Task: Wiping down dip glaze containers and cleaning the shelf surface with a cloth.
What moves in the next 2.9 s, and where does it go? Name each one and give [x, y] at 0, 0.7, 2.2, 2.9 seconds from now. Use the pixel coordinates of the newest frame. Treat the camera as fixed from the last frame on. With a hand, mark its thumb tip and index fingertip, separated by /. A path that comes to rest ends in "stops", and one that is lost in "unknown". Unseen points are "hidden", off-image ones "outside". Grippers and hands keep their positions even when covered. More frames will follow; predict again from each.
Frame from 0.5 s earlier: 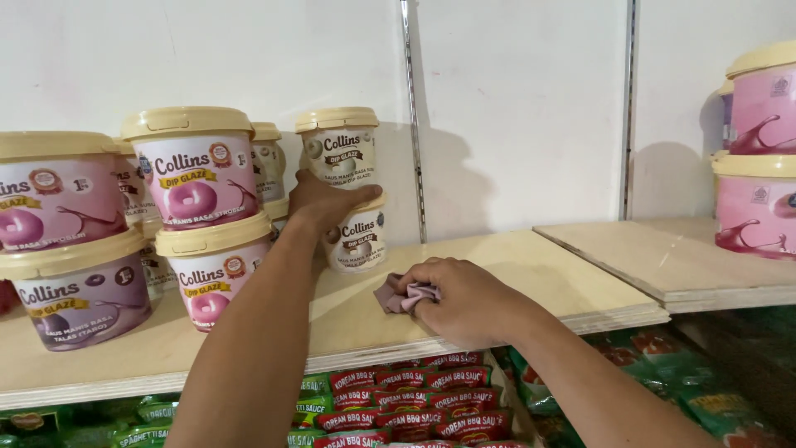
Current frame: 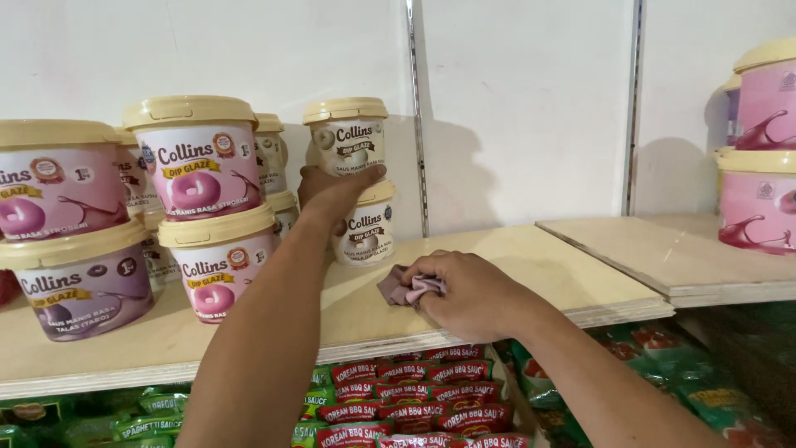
mauve cleaning cloth: [409, 287] [409, 281] [617, 228] [687, 252]
left hand: [382, 173]/[333, 178] [389, 188]/[339, 182] [421, 272]/[390, 266] outside/[694, 141]
right hand: [422, 300]/[410, 287] [425, 294]/[414, 280] [620, 245]/[606, 240] [715, 228]/[695, 238]

